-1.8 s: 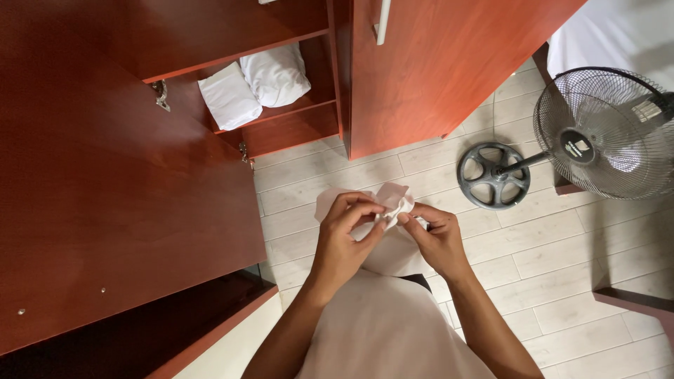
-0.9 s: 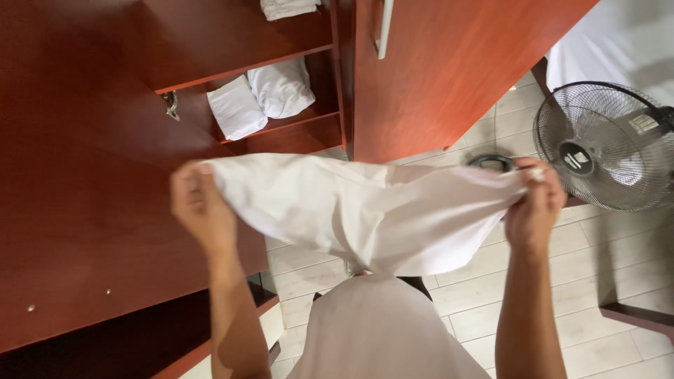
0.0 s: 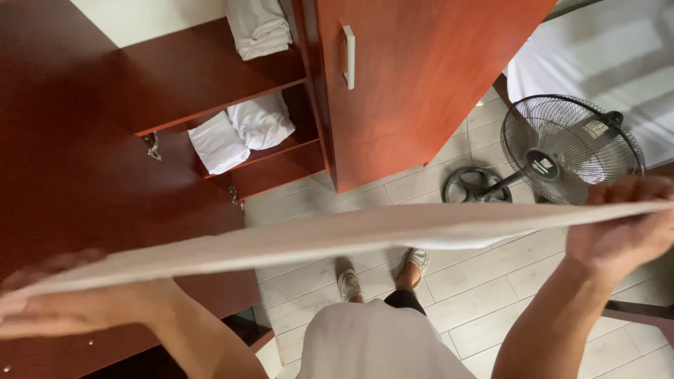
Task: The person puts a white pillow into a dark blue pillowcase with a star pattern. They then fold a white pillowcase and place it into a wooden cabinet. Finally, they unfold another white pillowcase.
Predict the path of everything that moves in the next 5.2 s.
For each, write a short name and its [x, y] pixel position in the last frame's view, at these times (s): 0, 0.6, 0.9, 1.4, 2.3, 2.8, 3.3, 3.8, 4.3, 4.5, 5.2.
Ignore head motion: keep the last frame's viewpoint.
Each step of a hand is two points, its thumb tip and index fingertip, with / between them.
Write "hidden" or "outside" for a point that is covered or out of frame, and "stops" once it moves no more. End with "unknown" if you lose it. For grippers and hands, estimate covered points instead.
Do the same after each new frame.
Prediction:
white pillowcase: [358, 232] [410, 250] [405, 249] [398, 241] [376, 238] [336, 218] [321, 215] [308, 224] [337, 197] [341, 197] [333, 205]
left hand: [24, 303]/[4, 314] [406, 187]/[414, 181] [410, 197]/[409, 186] [415, 203]/[416, 189] [362, 181]/[363, 179] [307, 180]/[309, 177] [296, 187]/[297, 185] [261, 185]/[263, 182] [234, 174]/[231, 169] [253, 175]/[246, 167] [236, 173]/[230, 167]
right hand: [670, 196]/[644, 191] [421, 185]/[422, 179] [419, 194]/[423, 189] [415, 194]/[420, 187] [395, 218]/[399, 207] [385, 233]/[382, 217] [361, 223]/[355, 202] [349, 240]/[371, 235] [414, 175]/[433, 154] [440, 162]/[441, 158] [427, 205]/[424, 203]

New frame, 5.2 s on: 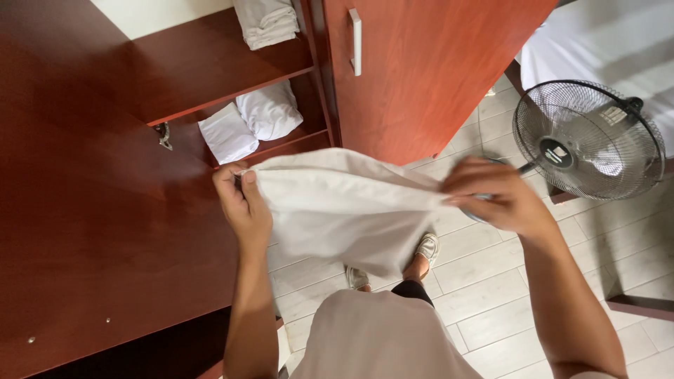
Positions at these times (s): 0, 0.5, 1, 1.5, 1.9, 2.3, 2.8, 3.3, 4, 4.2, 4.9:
white pillowcase: [350, 208] [333, 208] [327, 212] [309, 217] [309, 217] [312, 219] [327, 225] [348, 198] [295, 247] [300, 251] [489, 193]
left hand: [252, 175]/[246, 170] [261, 172]/[255, 168] [236, 165]/[236, 164] [227, 163]/[227, 163] [229, 160]/[229, 161] [233, 158]/[235, 159] [233, 158]/[234, 158] [231, 161]/[229, 155] [375, 200]/[380, 193] [379, 200]/[371, 188] [356, 230]/[355, 225]
right hand: [446, 209]/[443, 207] [457, 197]/[449, 191] [415, 213]/[425, 208] [401, 232]/[407, 231] [409, 233]/[411, 235] [401, 238]/[409, 233] [425, 230]/[425, 229] [451, 192]/[445, 187] [387, 225]/[384, 174] [382, 209]/[386, 211] [595, 149]/[588, 143]

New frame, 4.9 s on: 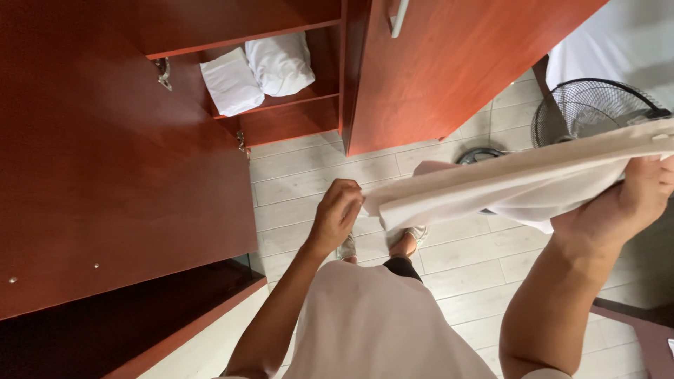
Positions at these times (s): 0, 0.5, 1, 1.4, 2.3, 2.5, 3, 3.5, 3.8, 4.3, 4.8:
white pillowcase: [516, 184] [526, 188] [538, 183] [494, 200] [406, 212] [412, 214] [409, 223] [407, 223] [416, 225] [409, 229] [408, 228]
left hand: [363, 204]/[363, 199] [412, 218]/[421, 204] [455, 227]/[457, 204] [407, 202]/[409, 191] [421, 225]/[422, 221] [419, 227]/[416, 224] [411, 226]/[416, 215] [404, 210]/[404, 211] [420, 212]/[410, 213] [407, 215]/[401, 210] [406, 229]/[409, 221]
right hand: [647, 153]/[639, 145] [629, 155]/[642, 128] [643, 154]/[638, 131] [581, 160]/[618, 148] [425, 216]/[427, 234] [442, 209]/[437, 232] [432, 218]/[433, 237] [422, 218]/[432, 214] [413, 237]/[432, 231] [420, 224]/[425, 234] [424, 219]/[426, 234]

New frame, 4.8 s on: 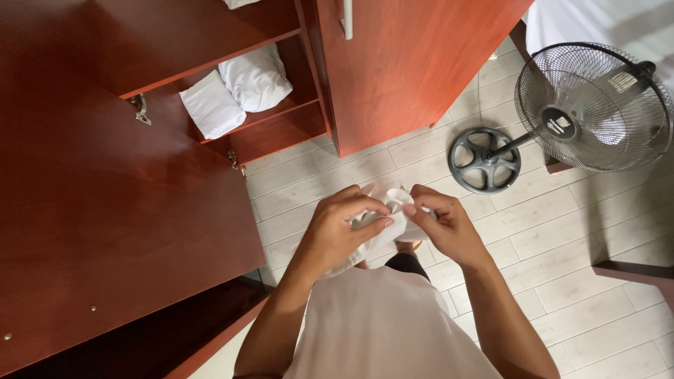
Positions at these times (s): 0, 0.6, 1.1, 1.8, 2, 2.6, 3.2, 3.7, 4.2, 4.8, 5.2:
white pillowcase: [388, 223] [380, 220] [389, 222] [389, 226] [390, 223] [380, 226] [375, 217] [386, 214] [392, 181] [365, 178] [350, 180]
left hand: [385, 224]/[386, 217] [373, 209]/[371, 205] [385, 209]/[384, 206] [383, 216]/[387, 211] [381, 210]/[384, 209] [364, 227]/[370, 185] [364, 203]/[368, 184] [383, 227]/[389, 187] [244, 171]/[254, 166] [201, 169]/[216, 160] [181, 147]/[185, 143]
right hand: [403, 211]/[408, 226] [408, 208]/[411, 220] [400, 218]/[405, 204] [403, 215]/[401, 214] [398, 224]/[400, 205] [399, 221]/[396, 215] [388, 216]/[385, 209] [388, 209]/[387, 205] [530, 148]/[550, 127] [517, 164]/[534, 150] [478, 167]/[478, 165]

